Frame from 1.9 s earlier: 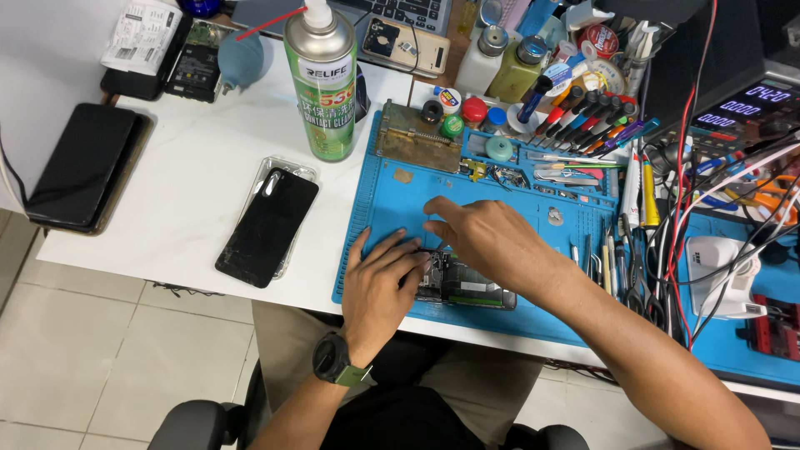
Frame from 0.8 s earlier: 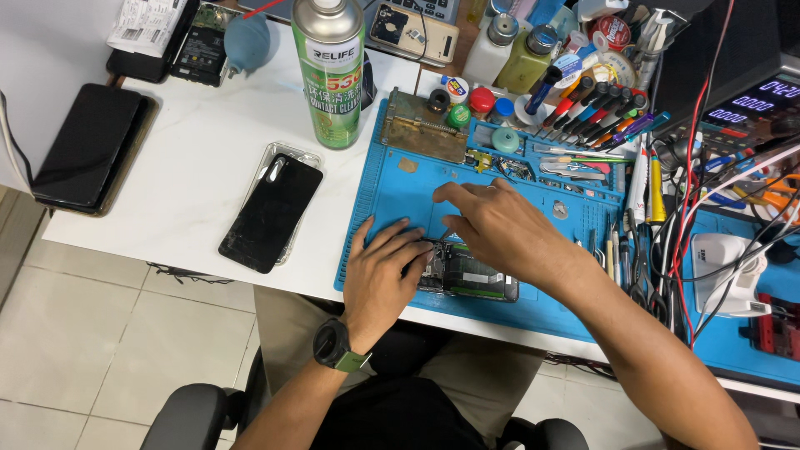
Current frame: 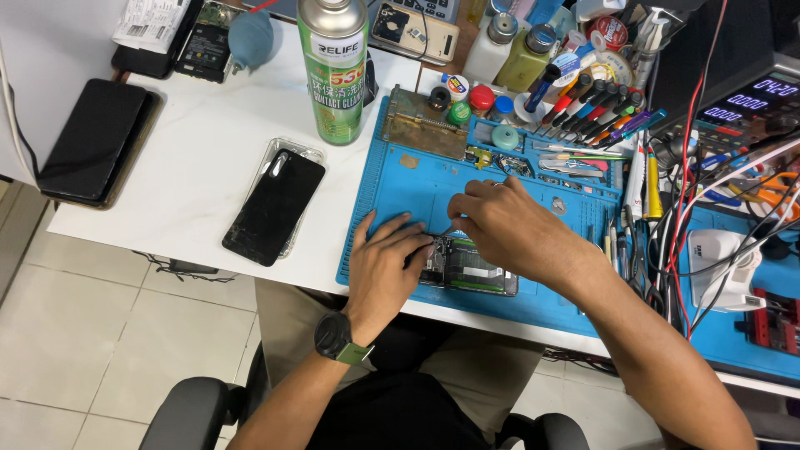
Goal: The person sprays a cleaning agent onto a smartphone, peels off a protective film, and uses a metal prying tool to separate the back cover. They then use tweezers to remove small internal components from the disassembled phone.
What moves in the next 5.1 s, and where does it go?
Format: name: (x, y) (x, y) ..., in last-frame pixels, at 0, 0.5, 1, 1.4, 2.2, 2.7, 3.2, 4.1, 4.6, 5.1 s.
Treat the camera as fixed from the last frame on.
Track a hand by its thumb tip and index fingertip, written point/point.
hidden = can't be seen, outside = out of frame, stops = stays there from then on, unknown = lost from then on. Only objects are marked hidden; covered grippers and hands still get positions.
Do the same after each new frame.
small precision screwdriver: (449, 230) (463, 207) (467, 241) (464, 241) hidden hidden hidden hidden (450, 245) (460, 245)
left hand: (433, 247)/(431, 240) (442, 211)/(438, 209) (435, 191)/(432, 189) (437, 191)/(430, 191) (470, 348)/(448, 279) (470, 347)/(449, 279) (471, 346)/(449, 281) (469, 344)/(447, 281) (468, 340)/(447, 281) (445, 282)/(439, 267)
right hand: (456, 220)/(451, 220) (482, 205)/(473, 205) (475, 233)/(467, 235) (471, 237)/(466, 240) (456, 245)/(448, 227) (441, 235)/(464, 217) (444, 225)/(458, 220) (466, 250)/(453, 229) (451, 232)/(466, 223) (470, 243)/(466, 242)

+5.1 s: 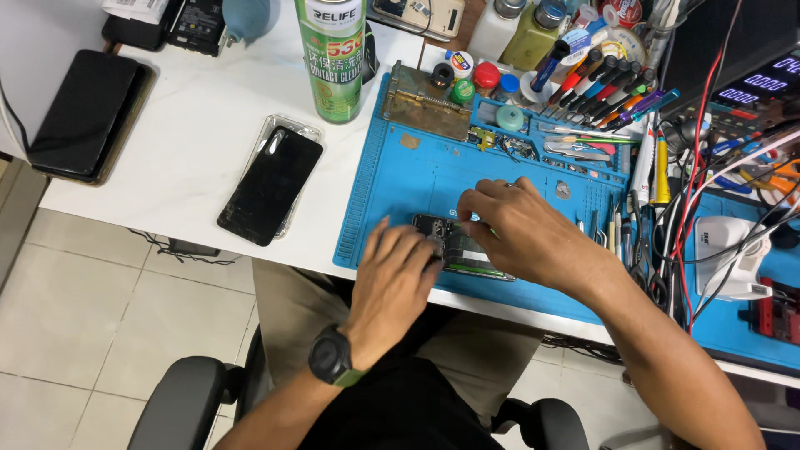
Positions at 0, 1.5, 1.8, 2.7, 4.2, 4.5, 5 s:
small precision screwdriver: (459, 226) (454, 215) (442, 210) hidden hidden (423, 208) (428, 207)
left hand: (443, 264)/(437, 248) (421, 153)/(437, 148) (423, 154)/(428, 148) (465, 306)/(444, 240) (462, 303)/(443, 240) (462, 304)/(443, 239) (465, 297)/(445, 241)
right hand: (469, 224)/(464, 223) (469, 212)/(463, 213) (458, 202)/(456, 206) (410, 195)/(404, 176) (420, 204)/(416, 178) (429, 204)/(424, 177) (434, 201)/(422, 182)

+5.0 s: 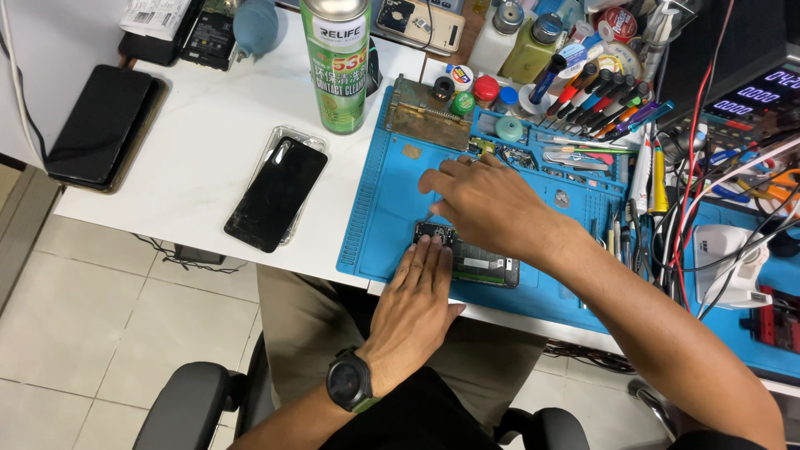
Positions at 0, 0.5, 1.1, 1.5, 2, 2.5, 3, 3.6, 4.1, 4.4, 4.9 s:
small precision screwdriver: (430, 216) (436, 213) (471, 204) (469, 216) (433, 235) (423, 241) hidden hidden hidden (413, 235) hidden
left hand: (467, 305)/(447, 250) (420, 227)/(415, 216) (429, 182)/(423, 183) (409, 189)/(429, 175) (451, 335)/(449, 284) stops
right hand: (436, 211)/(425, 192) (446, 204)/(443, 206) (485, 196)/(480, 197) (487, 207)/(480, 210) (440, 223)/(445, 231) (428, 227)/(425, 221) (442, 250)/(393, 220) (416, 228)/(408, 218) (420, 240)/(424, 228) (406, 217)/(413, 215) (421, 228)/(411, 215)

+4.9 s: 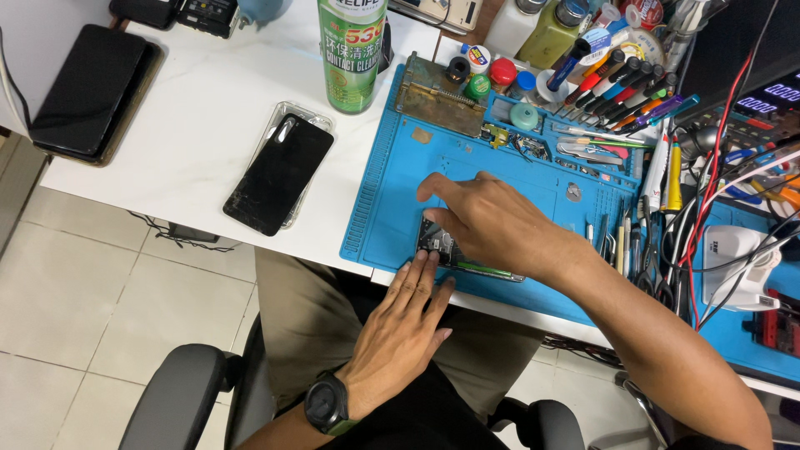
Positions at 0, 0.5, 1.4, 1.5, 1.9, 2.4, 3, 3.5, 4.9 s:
left hand: (452, 327)/(452, 280) (452, 329)/(452, 280) (410, 243)/(429, 221) (406, 242)/(429, 224) (417, 235)/(433, 232) (409, 215)/(436, 214) (420, 158)/(448, 140) (420, 272)/(425, 255) (464, 344)/(452, 273)
right hand: (431, 217)/(421, 203) (429, 234)/(424, 210) (451, 227)/(450, 233) (453, 224)/(452, 231) (463, 232)/(458, 236) (457, 233)/(464, 237) (442, 236)/(434, 225) (419, 225)/(412, 197) (430, 219)/(470, 233)

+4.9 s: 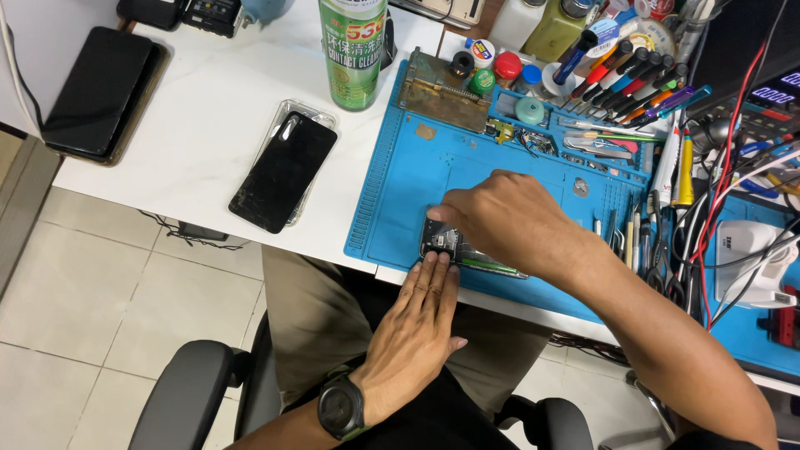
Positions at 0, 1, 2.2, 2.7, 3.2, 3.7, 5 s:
small precision screwdriver: hidden (446, 226) hidden hidden hidden (434, 218) (453, 209)
left hand: (468, 341)/(456, 270) (424, 236)/(427, 223) (444, 158)/(440, 163) (413, 182)/(422, 171) (422, 236)/(420, 223) (423, 236)/(419, 223) (437, 224)/(431, 212)
right hand: (434, 216)/(474, 229) (457, 216)/(458, 219) (437, 229)/(433, 228) (436, 210)/(430, 196) (430, 202)/(433, 189) (445, 204)/(441, 193) (467, 201)/(463, 200)

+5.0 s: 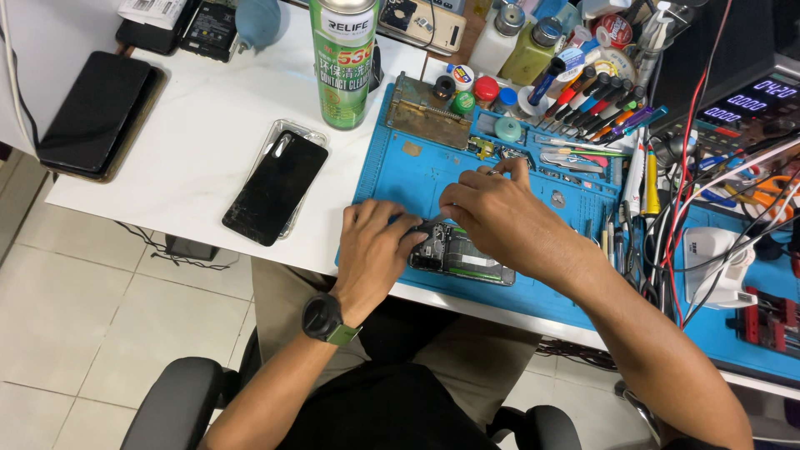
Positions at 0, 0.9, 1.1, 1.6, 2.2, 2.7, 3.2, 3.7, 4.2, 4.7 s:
small precision screwdriver: (438, 220) (454, 245) (444, 253) hidden hidden hidden (439, 239) (434, 237) (433, 238) (442, 241)
left hand: (423, 235)/(417, 224) (406, 211)/(429, 211) (419, 175)/(429, 169) (415, 165)/(432, 152) (457, 351)/(452, 300) (467, 357)/(453, 302) (467, 357)/(447, 306) (430, 344)/(467, 334) (403, 275)/(419, 261) (431, 251)/(424, 241)
right hand: (451, 212)/(447, 211) (462, 242)/(465, 245) (461, 253)/(460, 251) (440, 243)/(441, 235) (466, 240)/(437, 230) (432, 241)/(447, 227) (468, 230)/(435, 223) (443, 240)/(432, 228) (435, 244)/(437, 231) (458, 231)/(455, 234)

